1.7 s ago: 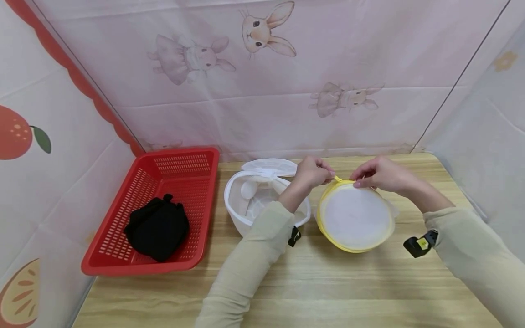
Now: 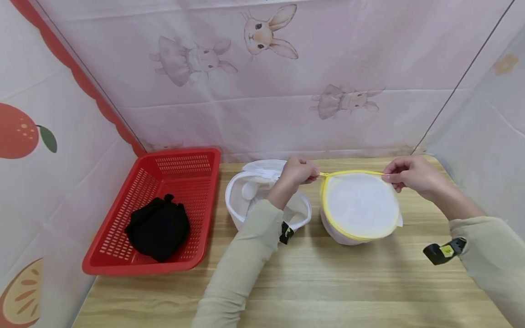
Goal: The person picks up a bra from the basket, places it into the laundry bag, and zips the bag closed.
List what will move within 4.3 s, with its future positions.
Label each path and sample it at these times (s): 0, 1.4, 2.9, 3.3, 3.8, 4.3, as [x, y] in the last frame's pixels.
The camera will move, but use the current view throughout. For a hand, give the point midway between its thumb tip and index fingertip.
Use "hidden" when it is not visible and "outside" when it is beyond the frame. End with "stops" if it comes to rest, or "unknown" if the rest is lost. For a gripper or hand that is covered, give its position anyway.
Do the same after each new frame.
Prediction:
round mesh laundry bag with yellow zipper: [360, 207] [351, 218] [356, 217] [358, 213] [357, 208] [355, 206]
left hand: [315, 172] [331, 178] [326, 176] [320, 175] stops
right hand: [378, 177] [351, 188] [363, 184] [372, 182] [380, 184] [378, 187]

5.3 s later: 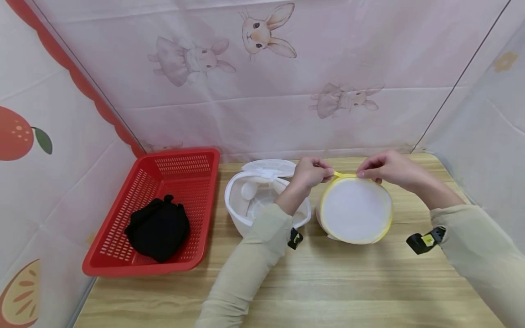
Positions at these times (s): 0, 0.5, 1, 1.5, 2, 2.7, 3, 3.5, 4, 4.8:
left hand: [329, 171] [334, 173] [334, 175] [328, 175] [316, 175] [316, 174] [319, 173] [326, 173] stops
right hand: [353, 176] [349, 180] [352, 181] [360, 180] [374, 177] [374, 181] [365, 180] [351, 178] [343, 182] [348, 178]

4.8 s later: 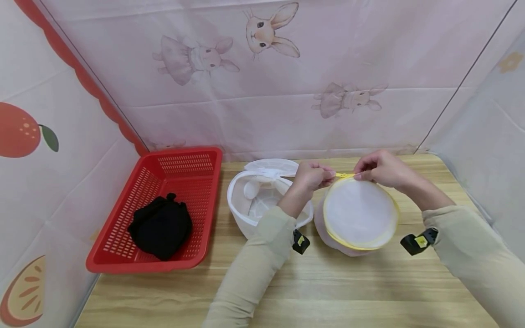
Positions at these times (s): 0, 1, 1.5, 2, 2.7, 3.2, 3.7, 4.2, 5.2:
round mesh laundry bag with yellow zipper: [358, 215] [356, 208] [351, 201] [358, 193] [361, 196] stops
left hand: [332, 173] [321, 173] [321, 170] [312, 171] [302, 172] [295, 173] [286, 173] [275, 172] [252, 171]
right hand: [351, 178] [367, 173] [370, 171] [388, 173] [394, 186] [397, 185] [399, 184] [394, 179] [342, 179]

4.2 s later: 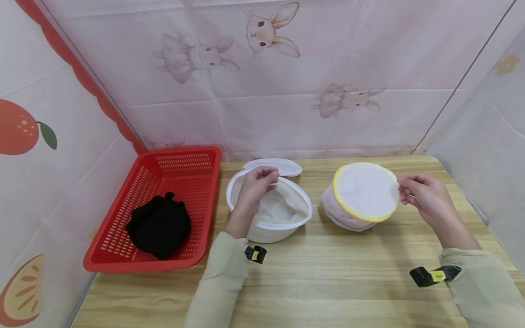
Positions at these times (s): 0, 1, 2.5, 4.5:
left hand: [274, 172] [252, 171] [235, 173] unknown
right hand: [393, 179] [342, 179] [308, 200] [303, 207]

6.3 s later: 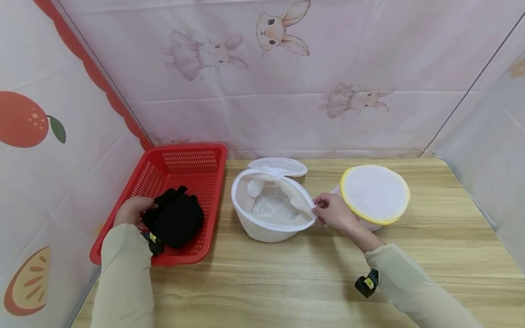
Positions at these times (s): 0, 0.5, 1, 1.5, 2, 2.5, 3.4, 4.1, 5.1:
black bra: hidden hidden [185, 213] [185, 213] [185, 212] [187, 207] [192, 197] [196, 194] [188, 191]

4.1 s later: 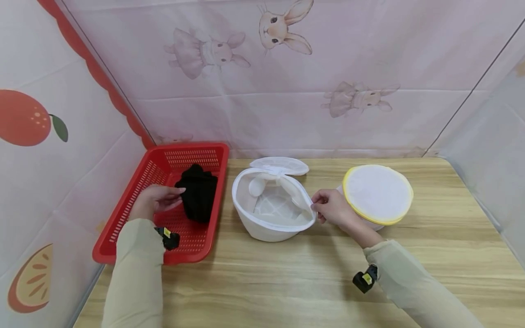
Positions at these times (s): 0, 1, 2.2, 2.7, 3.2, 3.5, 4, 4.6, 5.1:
black bra: [198, 192] [190, 190] [186, 167] [208, 163] [241, 167] [258, 168] [270, 171] [268, 177] [277, 177]
left hand: [179, 188] [174, 185] [164, 164] [184, 161] [218, 164] [234, 165] [248, 171] [244, 178] [248, 184]

